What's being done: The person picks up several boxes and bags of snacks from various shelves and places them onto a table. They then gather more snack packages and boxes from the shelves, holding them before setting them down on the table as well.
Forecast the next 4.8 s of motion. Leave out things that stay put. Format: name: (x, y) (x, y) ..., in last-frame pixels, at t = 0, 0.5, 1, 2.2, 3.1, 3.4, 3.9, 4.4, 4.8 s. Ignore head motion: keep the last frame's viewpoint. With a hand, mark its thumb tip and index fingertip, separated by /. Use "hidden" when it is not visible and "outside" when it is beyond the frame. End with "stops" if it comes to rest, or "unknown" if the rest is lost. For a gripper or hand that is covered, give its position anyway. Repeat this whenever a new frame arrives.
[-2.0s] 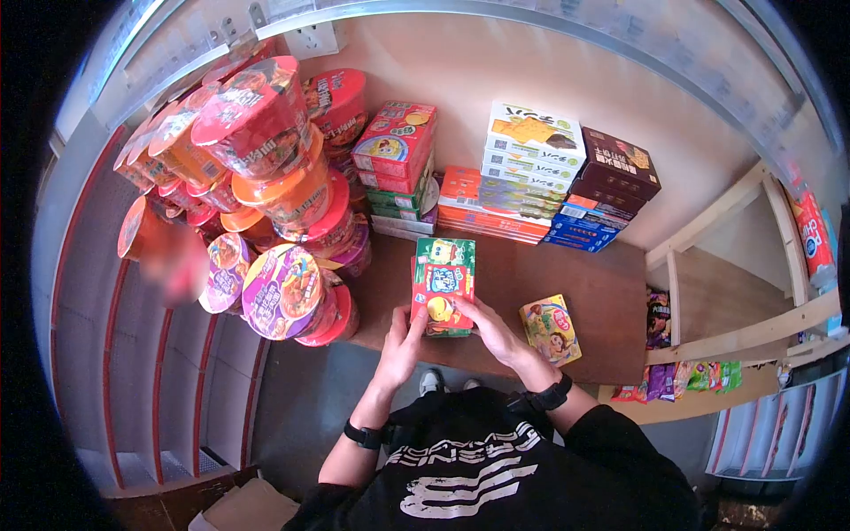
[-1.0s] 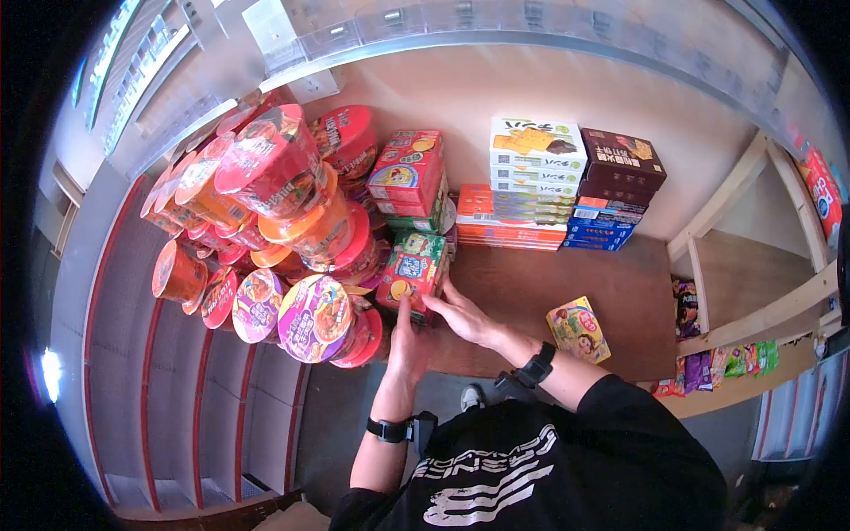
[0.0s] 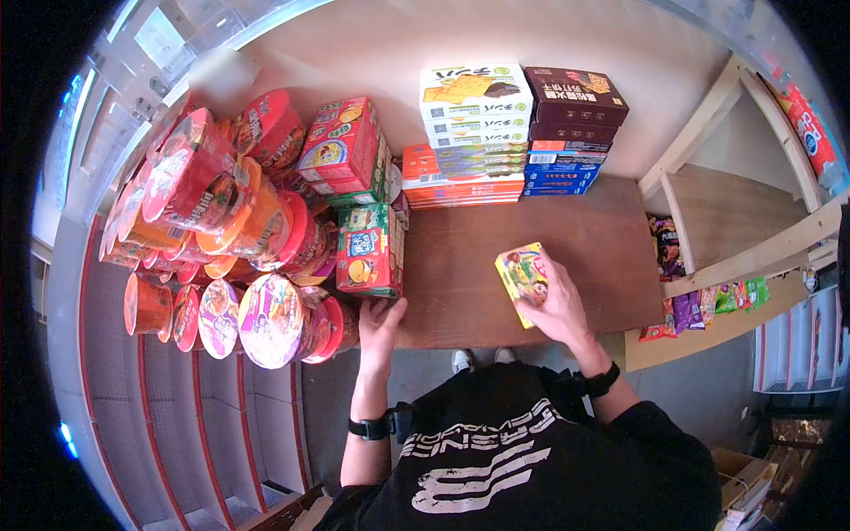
yellow cartoon snack box: (526, 281) (486, 270) (454, 267) (424, 253) (417, 259) (416, 257) (437, 264) (461, 284) (461, 303)
left hand: (402, 302)/(378, 289) (406, 290)/(348, 289) (403, 285)/(350, 290) (373, 289)/(381, 283) (386, 305)/(392, 294) (374, 298)/(393, 286) (362, 275)/(413, 273) (368, 283)/(417, 278) (444, 340)/(439, 316)
right hand: (519, 305)/(545, 249) (479, 287)/(505, 234) (466, 305)/(467, 251) (440, 293)/(441, 246) (432, 296)/(428, 248) (431, 296)/(425, 249) (439, 306)/(443, 266) (469, 311)/(490, 280) (478, 331)/(488, 310)

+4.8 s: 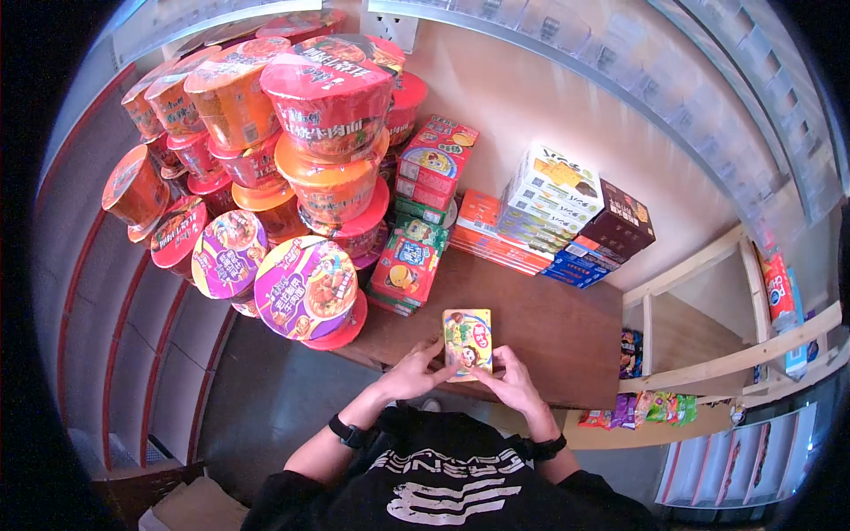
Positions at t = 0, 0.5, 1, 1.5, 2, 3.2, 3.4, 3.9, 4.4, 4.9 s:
yellow cartoon snack box: (467, 342) (437, 264) (412, 252) (403, 248) (403, 248) hidden hidden hidden hidden hidden
left hand: (455, 369)/(448, 347) (413, 342)/(395, 314) (435, 343)/(385, 295) (447, 357)/(402, 318) (549, 445)/(557, 411) (704, 400)/(710, 382) (696, 403)/(708, 384) (725, 408)/(727, 395) (734, 383)/(733, 369) (726, 369)/(725, 354)
right hand: (476, 371)/(488, 356) (458, 291)/(472, 260) (412, 270)/(453, 246) (548, 372)/(538, 355) (587, 490)/(583, 479) outside (654, 525)/(651, 525) (659, 517)/(656, 516) (674, 521)/(670, 521) (681, 516)/(677, 516)

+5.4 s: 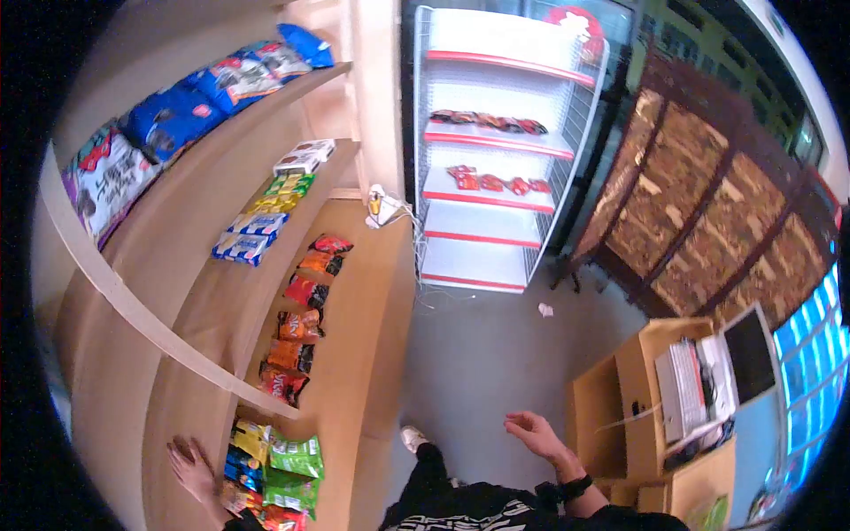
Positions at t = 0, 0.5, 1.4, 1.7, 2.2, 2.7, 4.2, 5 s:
blue and white wafer pack: (240, 250) (240, 250) (240, 250) (237, 248) (261, 282) (310, 335) (304, 373) (330, 420)
blue and white wafer pack: (258, 226) (258, 226) (258, 226) (258, 226) (258, 226) (258, 226) (316, 370) (323, 401)
left hand: (191, 444)/(171, 443) (193, 450)/(172, 444) (246, 482)/(244, 481) (290, 411)/(284, 411) (305, 305)/(272, 314) (314, 318)/(304, 330) (302, 352)/(295, 358) (328, 408)/(317, 418)
right hand: (508, 425)/(508, 416) (405, 342)/(404, 335) (247, 249)/(247, 219) (250, 266)/(239, 247) (291, 258)/(271, 268) (281, 224)/(274, 204) (295, 249)/(285, 234) (268, 230)/(261, 213)

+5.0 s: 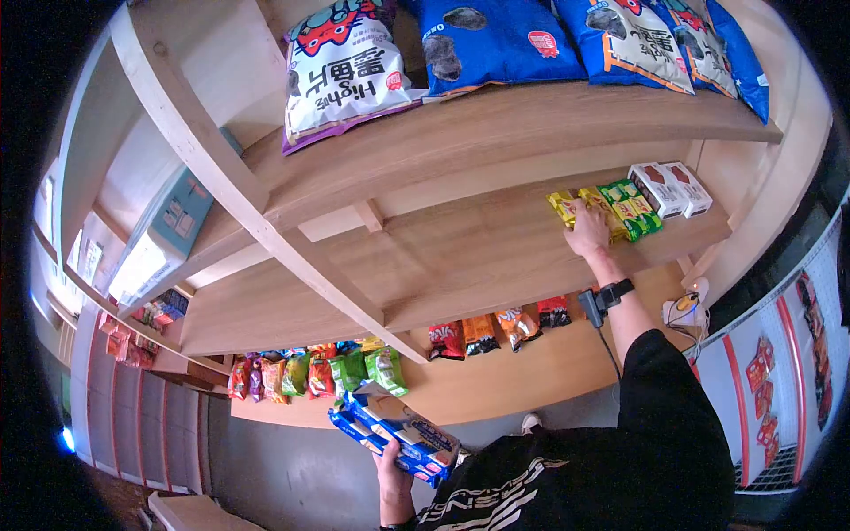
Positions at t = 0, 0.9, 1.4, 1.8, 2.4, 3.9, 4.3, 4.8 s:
blue and white wafer pack: (382, 442) (393, 441) (401, 439) (408, 438) stops
blue and white wafer pack: (405, 423) (415, 425) (424, 421) (429, 422) stops
pair of yellow snack packs: (584, 211) (592, 201) (618, 195) (626, 203) (626, 203) (580, 216) (587, 224) (587, 224)
green snack pack: (623, 212) (623, 212) (623, 212) (623, 212) (623, 212) (601, 198) (608, 202) (608, 202)
left hand: (389, 441)/(387, 423) (404, 437)/(394, 418) (414, 437)/(402, 419) (421, 434)/(409, 417) (425, 433)/(416, 416) stops
right hand: (565, 231)/(576, 207) (586, 218)/(602, 199) (617, 206)/(631, 193) (641, 175)/(655, 182) (637, 180)/(647, 191) (574, 224)/(590, 197) (598, 192)/(621, 185) (634, 217)/(645, 195)

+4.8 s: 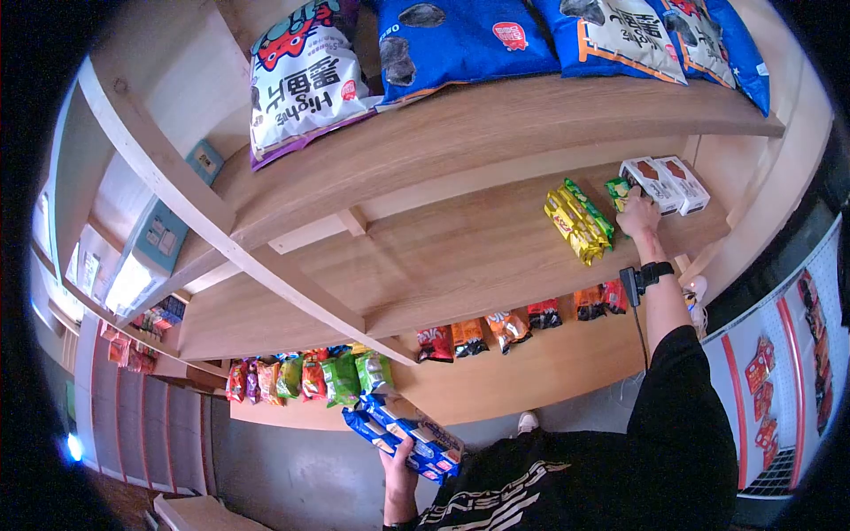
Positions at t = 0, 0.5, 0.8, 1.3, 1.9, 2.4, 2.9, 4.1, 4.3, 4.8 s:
blue and white wafer pack: (394, 445) (392, 445) (391, 443) (389, 443) (365, 454) (334, 452) (290, 494) (218, 503) (211, 505) (188, 495)
blue and white wafer pack: (414, 430) (413, 429) (410, 428) (408, 428) (381, 436) (345, 436) (290, 480) (215, 491) (209, 492) (185, 484)
pair of yellow snack packs: (575, 224) (575, 224) (575, 224) (575, 223) (580, 217) (422, 401) (299, 463) (219, 463) (217, 457) (189, 427)
green snack pack: (591, 211) (591, 211) (591, 211) (565, 189) (548, 191) (308, 407) (221, 469) (190, 471) (191, 466) (170, 444)
green snack pack: (620, 195) (599, 196) (590, 194) (579, 186) hidden hidden hidden hidden hidden hidden
left hand: (408, 439)/(394, 420) (406, 438)/(393, 420) (405, 438)/(392, 419) (402, 437)/(387, 419) (382, 446)/(374, 432) (347, 445)/(345, 432) (291, 486)/(290, 474) (214, 492)/(217, 492) (207, 494)/(210, 494) (183, 488)/(186, 486)
right hand: (626, 215)/(638, 192) (612, 203)/(608, 194) (603, 201)/(600, 182) (555, 235)/(588, 180) (559, 221)/(586, 181) (403, 426)/(391, 379) (282, 482)/(268, 447) (204, 468)/(208, 465) (203, 461)/(208, 459) (179, 429)/(185, 432)

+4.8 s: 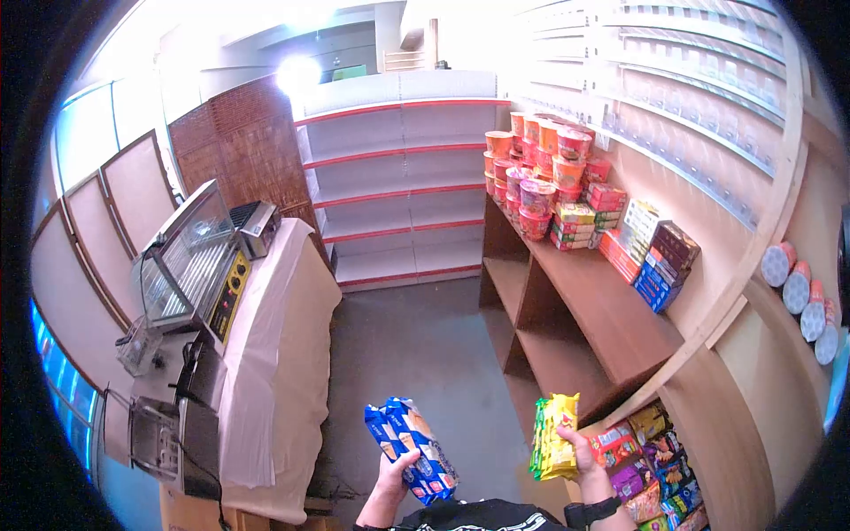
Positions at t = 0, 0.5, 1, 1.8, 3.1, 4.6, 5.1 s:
blue and white wafer pack: (397, 455) (372, 401) (419, 314) (535, 260) (586, 258) (574, 243) (577, 242)
blue and white wafer pack: (424, 446) (393, 394) (438, 310) (550, 267) (595, 265) (583, 247) (584, 246)
pair of yellow snack packs: (559, 435) (567, 355) (611, 303) (619, 299) (613, 242) stops
green snack pack: (538, 438) (550, 358) (630, 289) (633, 301) (624, 294) (624, 294) hidden
green snack pack: hidden hidden (634, 287) (640, 304) stops
left hand: (416, 452)/(414, 437) (382, 393)/(385, 387) (431, 305)/(428, 303) (548, 261)/(548, 262) (590, 254)/(585, 261) (562, 240)/(557, 231) (563, 257)/(560, 262)
right hand: (559, 428)/(544, 427) (571, 350)/(563, 350) (604, 307)/(641, 294) (610, 318)/(644, 304) (586, 256)/(603, 272) (582, 247)/(591, 248) (615, 267)/(627, 270)

